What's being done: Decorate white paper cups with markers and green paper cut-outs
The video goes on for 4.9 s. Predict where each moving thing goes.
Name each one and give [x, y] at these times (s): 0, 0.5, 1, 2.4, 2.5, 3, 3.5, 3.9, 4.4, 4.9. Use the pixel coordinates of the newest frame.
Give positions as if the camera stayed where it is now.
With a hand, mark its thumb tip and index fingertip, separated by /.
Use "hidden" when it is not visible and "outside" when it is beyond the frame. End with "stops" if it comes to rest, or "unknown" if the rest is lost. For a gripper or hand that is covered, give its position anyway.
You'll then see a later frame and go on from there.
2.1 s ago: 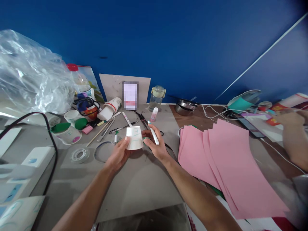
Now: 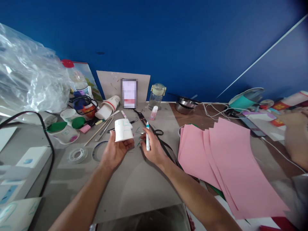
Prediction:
white paper cup with teal drawings: [124, 130] [118, 129] [127, 132] [130, 136] stops
white marker with teal band: [148, 137] [145, 138] [150, 135] [165, 138] [159, 149] [130, 160] [130, 159] [132, 157] stops
white cap of the teal marker: hidden hidden hidden [108, 129] [110, 132] [114, 135] [116, 136] [120, 138] [121, 141] [121, 143]
left hand: [113, 129]/[129, 130] [106, 128]/[123, 126] [129, 136]/[123, 129] [110, 129]/[110, 124] [109, 130]/[110, 126] [114, 133]/[114, 130] [117, 133]/[117, 131] [120, 136]/[120, 133] [119, 140]/[120, 137] [118, 142]/[119, 138]
right hand: [142, 142]/[142, 129] [136, 148]/[139, 129] [141, 141]/[147, 125] [147, 142]/[152, 126] [143, 157]/[143, 139] [126, 175]/[121, 160] [127, 172]/[122, 158] [128, 169]/[122, 157] [132, 165]/[123, 159] [132, 166]/[124, 162]

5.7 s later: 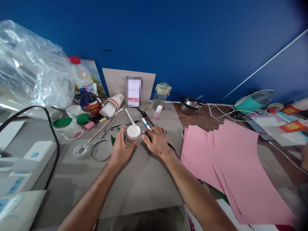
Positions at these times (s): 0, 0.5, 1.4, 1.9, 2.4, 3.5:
white paper cup with teal drawings: [133, 134] [130, 134] [102, 127] [120, 131] [132, 136] [142, 131]
white marker with teal band: [147, 125] [148, 127] [140, 132] stops
left hand: [134, 141]/[127, 126] [133, 139]/[126, 127] [100, 127]/[105, 122] [115, 134]/[122, 127] [130, 140]/[130, 128] [124, 139]/[118, 127]
right hand: [142, 136]/[145, 130] [149, 131]/[149, 125] [149, 123]/[146, 120] [148, 129]/[146, 126] [133, 144]/[134, 131] [145, 139]/[145, 125]

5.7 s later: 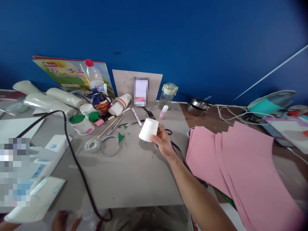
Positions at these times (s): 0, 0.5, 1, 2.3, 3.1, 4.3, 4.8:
white paper cup with teal drawings: [149, 130] [155, 125] [143, 132] [150, 140] [151, 142] [154, 144] [144, 133]
white marker with pink band: [137, 116] [137, 116] [137, 116] [137, 116] [132, 109] [136, 111] [136, 111]
right hand: [151, 134]/[152, 123] [157, 130]/[157, 121] [142, 141]/[147, 124] [146, 118]/[142, 118] [139, 111]/[137, 110] [155, 115]/[151, 114] [152, 118]/[148, 118]

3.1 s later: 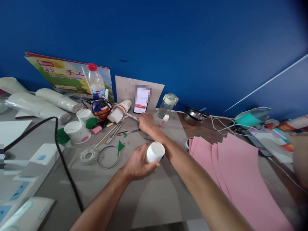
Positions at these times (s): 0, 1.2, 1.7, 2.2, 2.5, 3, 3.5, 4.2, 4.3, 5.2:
white paper cup with teal drawings: [155, 153] [158, 156] [148, 144] [144, 139] [151, 138] [148, 147] [151, 140] [152, 165] [153, 172] [151, 170]
left hand: [159, 163]/[154, 146] [161, 166]/[156, 149] [148, 143]/[149, 141] [139, 134]/[148, 134] [134, 132]/[154, 136] [147, 144]/[151, 140] [140, 136]/[151, 137] [145, 163]/[161, 161] [146, 171]/[164, 167] [142, 169]/[161, 165]
right hand: [141, 120]/[138, 118] [158, 126]/[154, 124] [155, 128]/[151, 128] [148, 142]/[149, 130] [155, 144]/[151, 135] [155, 143]/[150, 141] [157, 144]/[151, 138] [156, 136]/[152, 135] [153, 133]/[149, 133] [137, 116]/[137, 117]

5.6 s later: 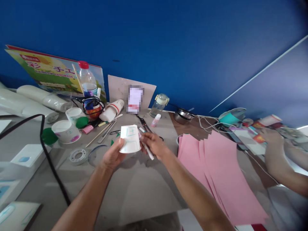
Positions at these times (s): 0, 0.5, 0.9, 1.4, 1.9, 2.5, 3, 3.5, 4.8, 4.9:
white paper cup with teal drawings: [130, 139] [131, 137] [131, 138] [134, 143] [125, 133] [126, 133] [138, 140] [146, 152] [138, 140] [137, 139]
white marker with pink band: [147, 148] [141, 159] [142, 163] [145, 164] [139, 164] [161, 147] [162, 147] [154, 160] [164, 151] [164, 150]
left hand: [123, 138]/[136, 130] [125, 134]/[135, 134] [124, 134]/[137, 135] [128, 138]/[138, 137] [118, 128]/[131, 131] [123, 130]/[126, 127] [137, 143]/[139, 138] [142, 152]/[150, 149] [138, 145]/[139, 140] [137, 143]/[138, 139]
right hand: [139, 133]/[140, 140] [137, 144]/[136, 153] [135, 147]/[134, 155] [136, 144]/[137, 155] [131, 149]/[132, 157] [163, 136]/[154, 135] [165, 134]/[160, 126] [151, 138]/[147, 132] unknown

